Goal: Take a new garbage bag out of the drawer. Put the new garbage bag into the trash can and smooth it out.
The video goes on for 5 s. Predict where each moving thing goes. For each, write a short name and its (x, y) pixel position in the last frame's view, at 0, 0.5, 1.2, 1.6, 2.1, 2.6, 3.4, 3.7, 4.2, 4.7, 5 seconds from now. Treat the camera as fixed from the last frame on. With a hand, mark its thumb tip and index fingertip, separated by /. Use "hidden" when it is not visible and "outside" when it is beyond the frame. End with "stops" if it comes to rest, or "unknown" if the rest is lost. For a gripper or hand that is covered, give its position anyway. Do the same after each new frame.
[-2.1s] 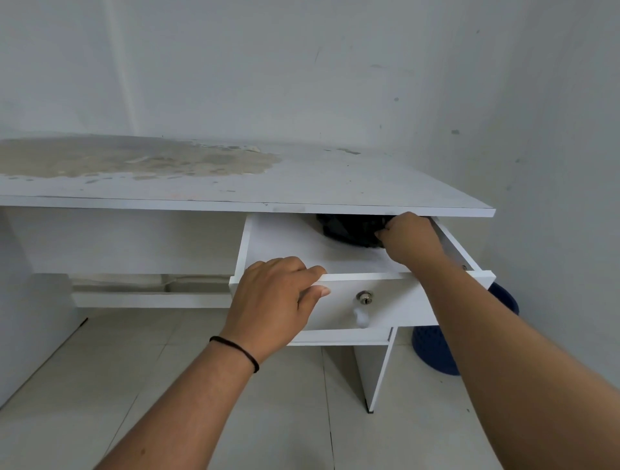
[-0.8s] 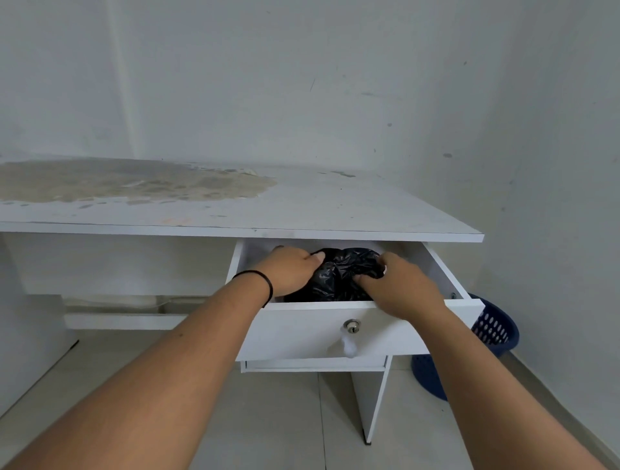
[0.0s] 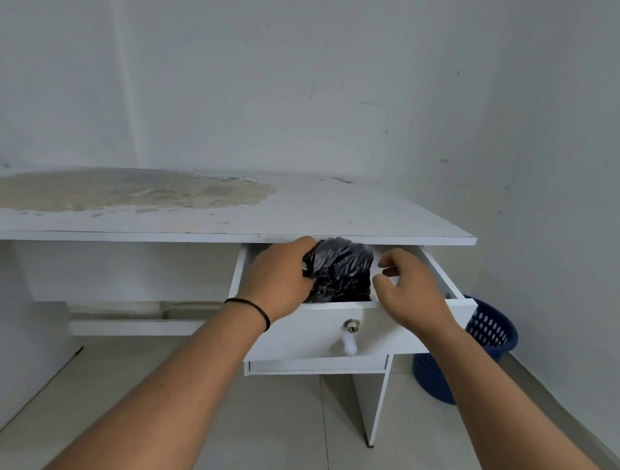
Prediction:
black garbage bag: (338, 269) (322, 195) (308, 203) (305, 204) (305, 203) (303, 204) (333, 106) outside outside outside outside
white desk drawer: (351, 327) (343, 325) (347, 325) (349, 318) (343, 278) (328, 262) hidden hidden hidden hidden hidden
left hand: (312, 274)/(321, 254) (273, 207)/(293, 186) (296, 231)/(291, 237) (289, 229)/(288, 237) (287, 225)/(286, 234) (288, 225)/(296, 231) (290, 119)/(303, 129) outside outside outside outside
right hand: (376, 273)/(375, 269) (344, 292)/(355, 310) (345, 335)/(353, 339) (344, 343)/(348, 307) (344, 310)/(342, 298) (333, 278)/(326, 246) (340, 87)/(358, 156) outside outside outside outside

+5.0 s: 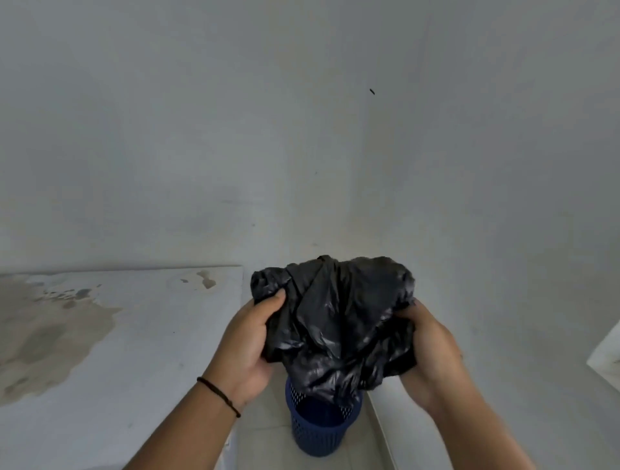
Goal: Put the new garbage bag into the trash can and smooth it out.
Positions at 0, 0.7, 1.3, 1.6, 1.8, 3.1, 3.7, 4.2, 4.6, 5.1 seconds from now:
black garbage bag: (334, 323) (350, 351) (337, 336) (332, 303) (322, 287) (340, 356) (341, 360) (342, 371) (335, 372) (341, 371)
left hand: (291, 292)/(304, 282) (339, 333)/(320, 305) (326, 328)/(330, 325) (328, 294)/(328, 288) (318, 283)/(320, 277) (317, 349)/(318, 344) (324, 357)/(327, 350) (348, 378)/(342, 353) (330, 357)/(329, 348) (313, 352)/(316, 350)
right hand: (387, 313)/(369, 294) (355, 337)/(353, 331) (348, 327)/(358, 313) (332, 300)/(337, 282) (315, 290)/(321, 275) (361, 346)/(362, 341) (328, 409)/(346, 369) (336, 366)/(337, 355) (332, 367)/(330, 357) (364, 350)/(360, 350)

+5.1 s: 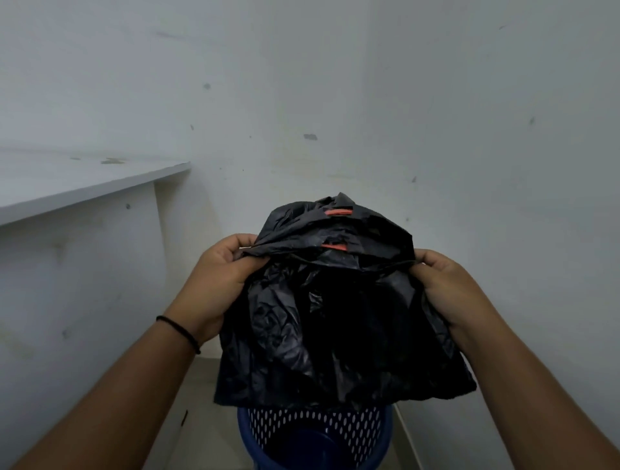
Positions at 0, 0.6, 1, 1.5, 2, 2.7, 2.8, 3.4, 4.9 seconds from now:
black garbage bag: (337, 310) (334, 314) (335, 317) (336, 288) (336, 282) (353, 302) (355, 306) (318, 323) (356, 324)
left hand: (271, 255)/(275, 247) (316, 263)/(315, 243) (246, 241)/(249, 227) (307, 227)/(304, 226) (287, 245)/(294, 207) (279, 210)/(306, 175) (308, 233)/(307, 196) (337, 242)/(325, 214) (266, 305)/(269, 276)
right hand: (399, 269)/(388, 262) (346, 270)/(341, 251) (417, 273)/(397, 261) (374, 241)/(372, 228) (376, 261)/(378, 220) (371, 242)/(359, 249) (382, 237)/(374, 247) (346, 241)/(334, 247) (444, 247)/(415, 231)

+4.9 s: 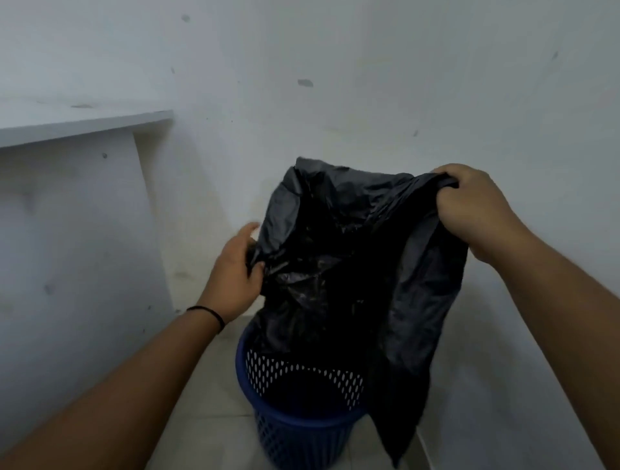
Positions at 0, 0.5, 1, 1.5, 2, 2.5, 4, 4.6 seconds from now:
black garbage bag: (354, 276) (355, 334) (341, 340) (318, 344) (322, 375) (326, 414) (319, 406) (314, 398)
blue perforated trash can: (303, 399) (303, 399) (303, 399) (303, 399) (303, 399) (307, 391) outside outside
left hand: (260, 259)/(262, 230) (279, 351)/(268, 348) (277, 328)/(283, 335) (290, 328)/(289, 337) (284, 332)/(281, 343) (244, 382)/(246, 371) (265, 352)/(268, 359) (217, 361)/(215, 366)
right hand: (449, 195)/(419, 178) (380, 252)/(356, 256) (358, 271)/(358, 272) (347, 299)/(335, 299) (354, 342)/(356, 345) (375, 392)/(375, 405) (391, 349)/(397, 322) (408, 316)/(419, 309)

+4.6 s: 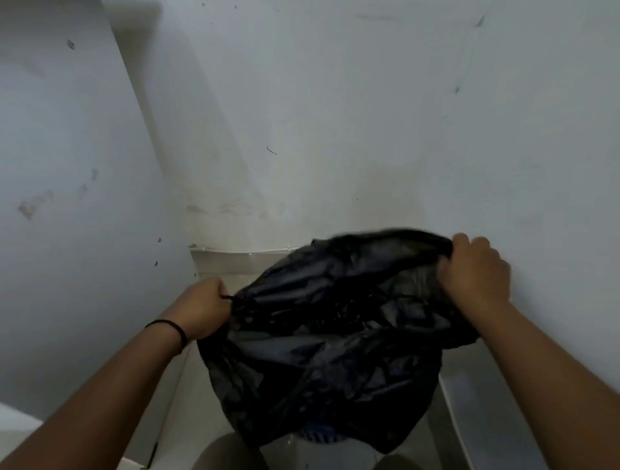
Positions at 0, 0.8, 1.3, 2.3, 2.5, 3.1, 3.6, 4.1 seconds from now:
black garbage bag: (334, 339) (323, 343) (327, 349) (321, 341) (319, 323) (341, 350) (339, 355) (337, 359)
left hand: (230, 298)/(228, 303) (263, 261)/(269, 253) (247, 271)/(252, 279) (263, 278)/(261, 295) (253, 264)/(254, 278) (292, 442)/(287, 436) (254, 394)/(252, 377) (281, 346)/(250, 319)
right hand: (445, 259)/(459, 252) (387, 291)/(386, 284) (394, 265)/(409, 285) (384, 272)/(396, 280) (379, 259)/(381, 266) (435, 421)/(432, 425) (448, 391)/(446, 379) (445, 344)/(440, 334)

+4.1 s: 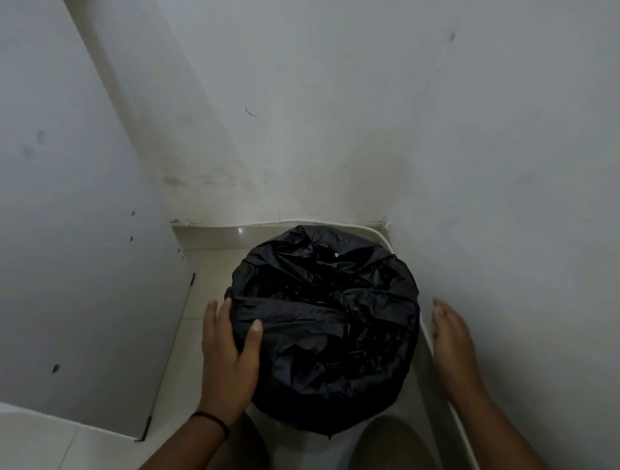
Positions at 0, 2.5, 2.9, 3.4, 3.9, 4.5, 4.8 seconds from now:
black garbage bag: (325, 328) (328, 310) (326, 312) (323, 322) (326, 338) (321, 342) (318, 337)
left hand: (266, 317)/(233, 292) (321, 344)/(315, 335) (304, 330)/(303, 315) (304, 366)/(300, 364) (313, 379)/(311, 363) (310, 368)/(305, 355) (309, 344)/(303, 321)
right hand: (435, 309)/(431, 299) (375, 313)/(361, 300) (325, 331)/(320, 323) (334, 356)/(334, 355) (325, 378)/(319, 362) (329, 364)/(326, 346) (332, 338)/(331, 320)

